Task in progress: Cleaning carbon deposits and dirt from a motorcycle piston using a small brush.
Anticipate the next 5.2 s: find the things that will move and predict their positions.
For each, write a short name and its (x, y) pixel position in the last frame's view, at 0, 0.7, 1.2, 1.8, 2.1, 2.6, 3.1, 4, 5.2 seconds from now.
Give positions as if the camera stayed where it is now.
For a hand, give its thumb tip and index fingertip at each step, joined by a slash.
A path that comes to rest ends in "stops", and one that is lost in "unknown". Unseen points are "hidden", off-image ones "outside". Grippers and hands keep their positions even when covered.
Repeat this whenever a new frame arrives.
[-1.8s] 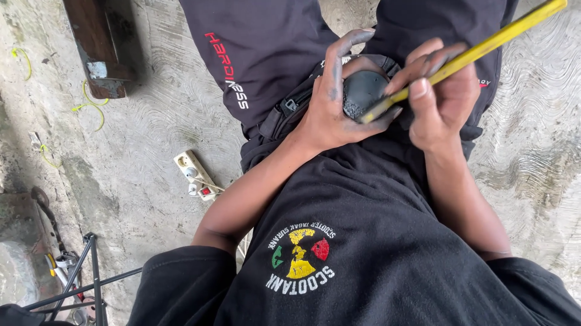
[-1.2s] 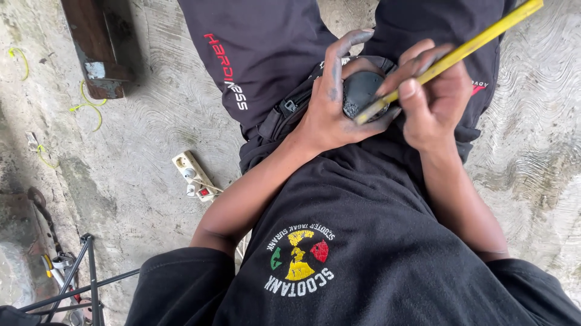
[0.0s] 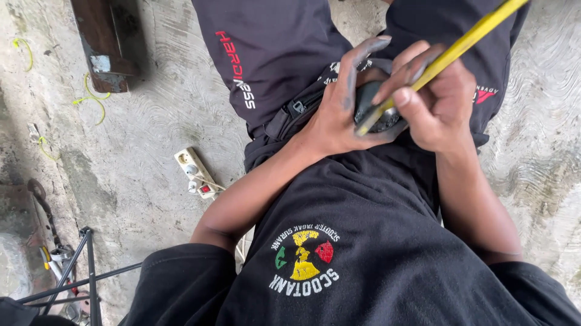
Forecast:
gray metal piston: (375, 105) (382, 108) (369, 97) (366, 88) (365, 84) (363, 84) (360, 84) (361, 85) (364, 106)
small yellow wire brush: (444, 63) (470, 55) (477, 76) (473, 67) (476, 65) (468, 69) (455, 75) (455, 72) (462, 70)
left hand: (397, 123)/(379, 35) (397, 141)/(389, 53) (394, 106)/(364, 55) (395, 94)/(350, 52) (394, 97)/(349, 50) (391, 94)/(348, 46) (395, 85)/(344, 44) (398, 89)/(347, 55) (392, 121)/(366, 62)
right hand: (398, 83)/(409, 70) (424, 72)/(436, 65) (435, 78)/(450, 75) (434, 70)/(448, 67) (430, 69)/(446, 66) (427, 73)/(442, 67) (413, 78)/(423, 80) (414, 76)/(424, 78) (425, 82)/(431, 82)

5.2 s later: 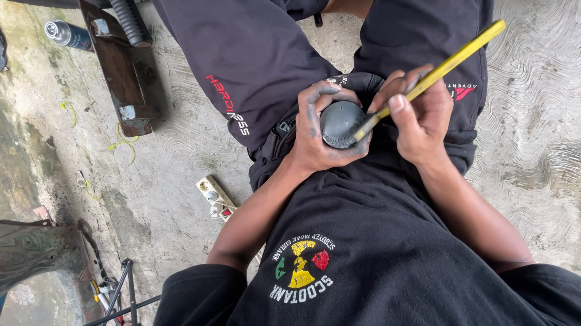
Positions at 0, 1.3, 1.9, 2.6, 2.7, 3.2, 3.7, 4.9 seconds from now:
small yellow wire brush: (429, 81) (424, 87) (418, 87) (420, 85) (435, 77) (423, 84) (429, 77) (430, 81)
left hand: (372, 134)/(336, 86) (367, 132)/(358, 91) (366, 133)/(357, 90) (367, 133)/(355, 86) (368, 133)/(355, 86) (368, 129)/(356, 81) stops
right hand: (395, 96)/(404, 94) (383, 110)/(395, 107) (381, 107)/(393, 105) (383, 107)/(395, 104) (392, 99)/(401, 98) (384, 106)/(396, 104) (390, 99)/(402, 96) (387, 104)/(401, 102)

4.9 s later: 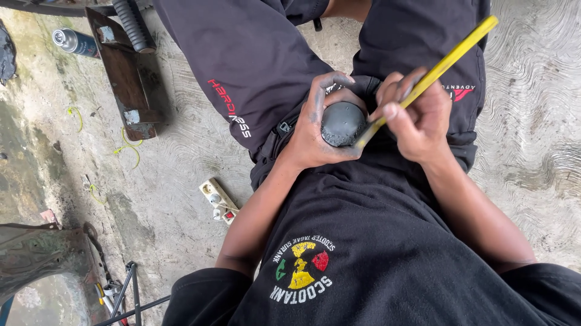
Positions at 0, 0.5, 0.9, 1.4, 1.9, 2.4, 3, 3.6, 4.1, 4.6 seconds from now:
right hand: (385, 106)/(399, 104) (392, 97)/(403, 98) (390, 100)/(401, 98) (393, 97)/(403, 97) (383, 105)/(395, 102) (392, 95)/(402, 95) (388, 102)/(400, 99) (388, 102)/(400, 99) (381, 106)/(393, 101) (389, 97)/(400, 94)

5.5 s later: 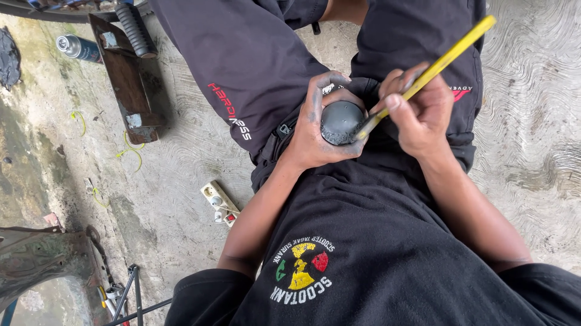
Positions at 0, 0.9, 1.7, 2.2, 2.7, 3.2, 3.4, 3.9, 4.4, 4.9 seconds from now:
gray metal piston: (342, 123) (341, 124) (340, 124) (342, 122) (342, 123) (341, 125) (345, 121) (348, 116) stops
small yellow wire brush: (426, 79) (424, 80) (415, 82) (423, 75) (421, 80) (423, 87) (434, 79) (441, 83) (448, 89) (438, 95)
left hand: (367, 132)/(347, 81) (367, 132)/(346, 81) (365, 132)/(346, 82) (366, 133)/(346, 81) (367, 131)/(347, 80) (367, 134)/(347, 81) (371, 131)/(345, 77) (372, 124)/(339, 77) (377, 122)/(339, 77) (377, 122)/(338, 76)
right hand: (388, 98)/(399, 97) (388, 98)/(399, 96) (380, 104)/(392, 101) (385, 97)/(396, 95) (383, 103)/(395, 99) (382, 105)/(396, 103) (391, 98)/(403, 97) (399, 93)/(409, 96) (398, 97)/(409, 100) (395, 101)/(407, 106)

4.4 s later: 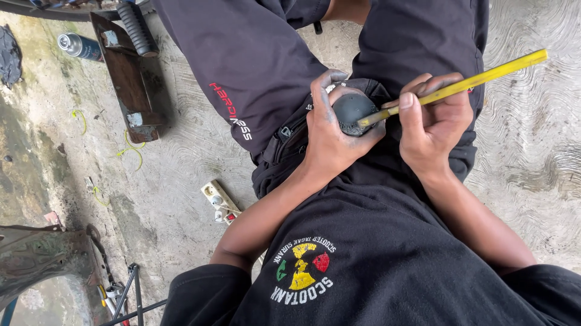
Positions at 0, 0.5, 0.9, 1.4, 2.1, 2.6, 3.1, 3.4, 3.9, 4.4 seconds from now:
gray metal piston: (355, 114) (352, 114) (354, 113) (353, 116) (352, 116) (348, 120) stops
small yellow wire brush: (452, 90) (442, 96) (443, 97) (453, 94) (449, 91) (432, 92) (425, 94) (430, 91) (414, 86) (412, 75)
left hand: (380, 123)/(342, 77) (380, 123)/(341, 76) (383, 128)/(337, 74) (379, 124)/(341, 77) (378, 125)/(340, 77) (372, 129)/(350, 85) (368, 137)/(365, 95) (364, 143)/(363, 103) (365, 144)/(365, 101) (374, 143)/(365, 98)
right hand: (402, 97)/(412, 101) (398, 102)/(411, 107) (397, 104)/(414, 101) (405, 98)/(415, 104) (405, 100)/(416, 105) (386, 105)/(400, 107) (381, 112)/(395, 111) (389, 104)/(401, 104) (387, 101)/(396, 98) (385, 90)/(392, 88)

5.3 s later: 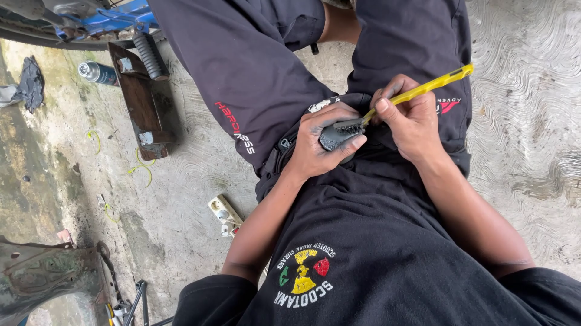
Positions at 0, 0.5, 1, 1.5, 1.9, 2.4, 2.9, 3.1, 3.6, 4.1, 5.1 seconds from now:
small yellow wire brush: (415, 92) (407, 88) (392, 88) (403, 94) (416, 121) (414, 102) (422, 109) (425, 121) (410, 111) (409, 110) (409, 105)
left hand: (367, 136)/(363, 125) (363, 132)/(359, 117) (316, 129)/(344, 95) (333, 108)/(357, 96) (316, 128)/(363, 96) (328, 132)/(363, 108) (342, 132)/(355, 107) (306, 90)/(333, 96) (344, 102)/(349, 97) (343, 94)/(348, 97) (341, 100)/(348, 98)
right hand: (378, 102)/(384, 109) (385, 85)/(384, 93) (375, 88)/(369, 88) (382, 105)/(378, 100) (392, 120)/(399, 115) (400, 99)/(402, 95) (419, 102)/(415, 96) (423, 117)/(411, 115) (399, 111)/(390, 112) (401, 110)/(391, 110) (411, 100)/(398, 100)

